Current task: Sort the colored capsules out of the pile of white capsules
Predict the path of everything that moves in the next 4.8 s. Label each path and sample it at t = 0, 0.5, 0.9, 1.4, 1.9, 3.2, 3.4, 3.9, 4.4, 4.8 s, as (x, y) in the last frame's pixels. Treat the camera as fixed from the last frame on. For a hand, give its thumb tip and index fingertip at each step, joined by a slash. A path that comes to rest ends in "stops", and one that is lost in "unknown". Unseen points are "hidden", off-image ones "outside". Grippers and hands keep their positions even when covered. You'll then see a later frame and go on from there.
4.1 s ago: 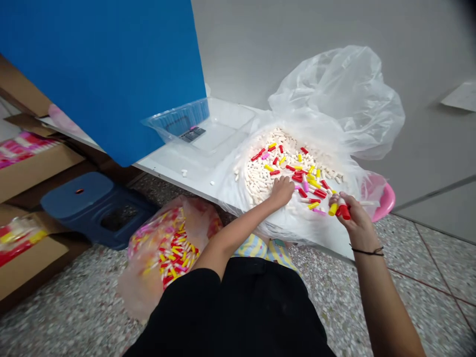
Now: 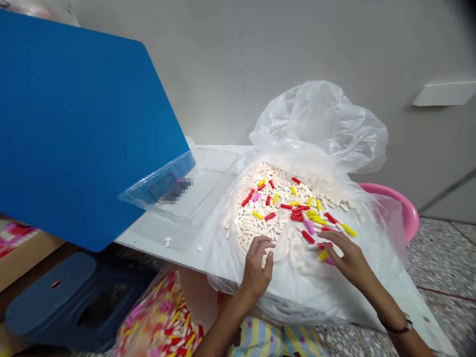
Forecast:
handful of red and pink capsules: hidden hidden hidden hidden hidden (372, 232) (362, 237) (367, 245) stops
left hand: (270, 253)/(276, 248) (320, 277)/(330, 275) (309, 300)/(319, 304) (305, 310)/(314, 313) (306, 315)/(313, 316) (334, 249)/(341, 248) (315, 233)/(322, 232) (308, 215)/(309, 210) (314, 214)/(304, 214) (312, 213)/(306, 215)
right hand: (325, 245)/(317, 236) (310, 218)/(310, 220) (329, 232)/(322, 227) (335, 218)/(339, 225) (339, 242)/(333, 233) (369, 218)/(371, 215) (349, 234)/(353, 233) (355, 239)/(358, 234) stops

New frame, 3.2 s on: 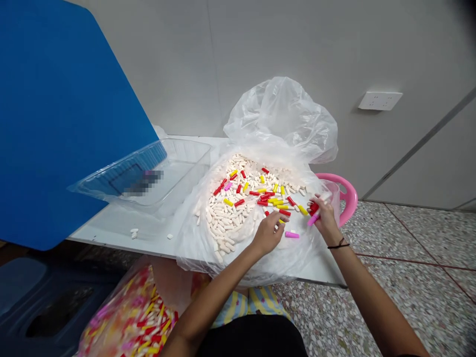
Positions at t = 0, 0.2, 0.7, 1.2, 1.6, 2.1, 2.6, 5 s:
handful of red and pink capsules: (315, 210) (308, 215) (311, 221) (312, 223) (312, 224) (311, 225) (309, 224) hidden
left hand: (282, 225)/(288, 224) (272, 215)/(278, 213) (271, 202)/(272, 197) (275, 201)/(268, 201) (273, 200)/(269, 201) (277, 208)/(275, 210) (263, 194)/(267, 191) (227, 192)/(230, 190)
right hand: (312, 199)/(315, 197) (299, 214)/(302, 213) (303, 217)/(306, 213) (304, 217)/(308, 214) (302, 218)/(307, 214) (302, 219)/(305, 215) (299, 220)/(304, 217) (281, 281)/(272, 276)

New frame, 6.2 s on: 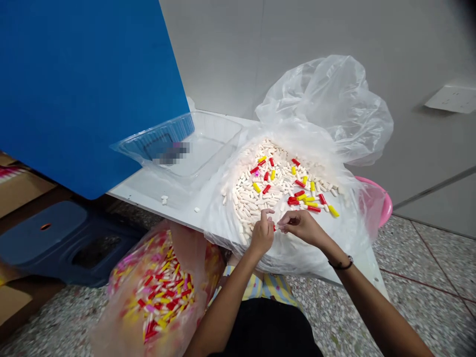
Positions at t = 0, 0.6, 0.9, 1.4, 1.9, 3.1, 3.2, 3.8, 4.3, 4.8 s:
pink capsule: (321, 233) (321, 233) (321, 233) (321, 233) (296, 218) (284, 232) (283, 231) (282, 234) (275, 239) (283, 232)
left hand: (271, 220)/(274, 214) (277, 222)/(281, 216) (276, 222)/(281, 218) (314, 228)/(314, 226) (300, 222)/(301, 216) (287, 234)/(291, 225) (287, 233)/(290, 225) (274, 228)/(278, 228) (269, 227)/(273, 231) (276, 224)/(278, 224)
right hand: (280, 227)/(282, 228) (283, 232)/(287, 234) (279, 234)/(285, 233) (330, 216)/(330, 214) (313, 218)/(307, 217) (315, 221)/(316, 221) (313, 216)/(317, 216) (289, 236)/(291, 236) (280, 241)/(287, 239) (290, 228)/(293, 229)

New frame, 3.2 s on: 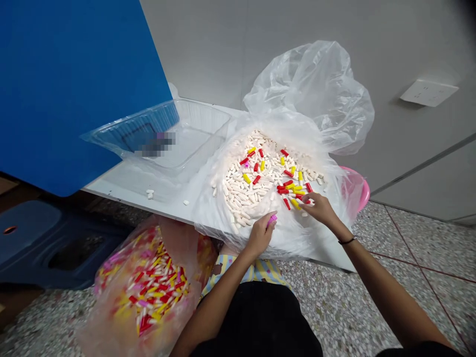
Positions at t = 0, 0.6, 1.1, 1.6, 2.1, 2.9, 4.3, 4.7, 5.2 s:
pink capsule: (272, 219) (271, 222) (265, 227) (272, 220) hidden hidden (306, 221) stops
red capsule: (257, 179) (257, 179) (257, 179) (257, 179) (257, 179) (256, 194) hidden hidden hidden
left hand: (276, 221)/(279, 213) (263, 217)/(268, 216) (258, 216)/(263, 220) (265, 213)/(268, 213) (258, 181)/(257, 181) (256, 199)/(257, 198) (277, 243)/(275, 236) (262, 284)/(264, 279) (278, 263)/(284, 252)
right hand: (300, 204)/(304, 204) (278, 223)/(280, 223) (269, 227)/(276, 226) (279, 215)/(281, 216) (282, 202)/(278, 200) (272, 198)/(267, 194) (310, 203)/(311, 201) (322, 201)/(320, 194) (298, 195)/(293, 192)

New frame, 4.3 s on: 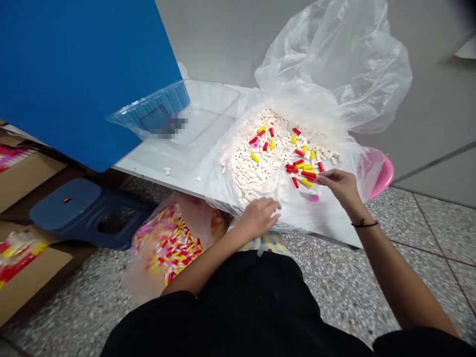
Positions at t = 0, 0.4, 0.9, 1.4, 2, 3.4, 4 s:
red capsule: hidden hidden hidden (289, 159) (299, 160) (292, 175) hidden
left hand: (279, 214)/(279, 208) (265, 251)/(268, 248) (278, 230)/(285, 221) (261, 161)/(264, 155) (262, 158)/(260, 157) (281, 164)/(280, 182) (251, 160)/(255, 158)
right hand: (316, 178)/(318, 176) (330, 177)/(328, 171) (305, 172)/(301, 169) (286, 161)/(283, 160) (291, 159)/(293, 159) (291, 174)/(289, 175) (305, 166)/(298, 163)

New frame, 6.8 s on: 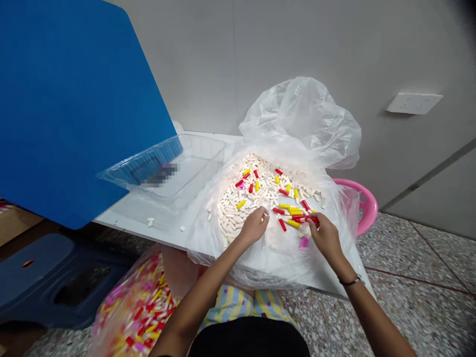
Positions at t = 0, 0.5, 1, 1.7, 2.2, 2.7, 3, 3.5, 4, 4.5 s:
yellow capsule: hidden (294, 191) (289, 187) (269, 223) (272, 232) (269, 242) (273, 244) (289, 231) hidden hidden
yellow capsule: hidden hidden hidden hidden hidden hidden hidden hidden (257, 182) (261, 226)
left hand: (267, 217)/(270, 217) (242, 214)/(242, 210) (242, 217)/(244, 211) (257, 216)/(257, 228) (261, 221)/(257, 237) (260, 229)/(260, 248) (269, 228)/(262, 248) (277, 220)/(271, 233) (252, 182)/(254, 185) (264, 228)/(264, 235)
right hand: (308, 220)/(307, 217) (296, 193)/(291, 189) (289, 189)/(287, 186) (270, 225)/(270, 221) (275, 238)/(280, 236) (269, 242)/(276, 245) (274, 242)/(277, 247) (286, 229)/(288, 230) (303, 205)/(298, 202) (270, 201)/(271, 201)

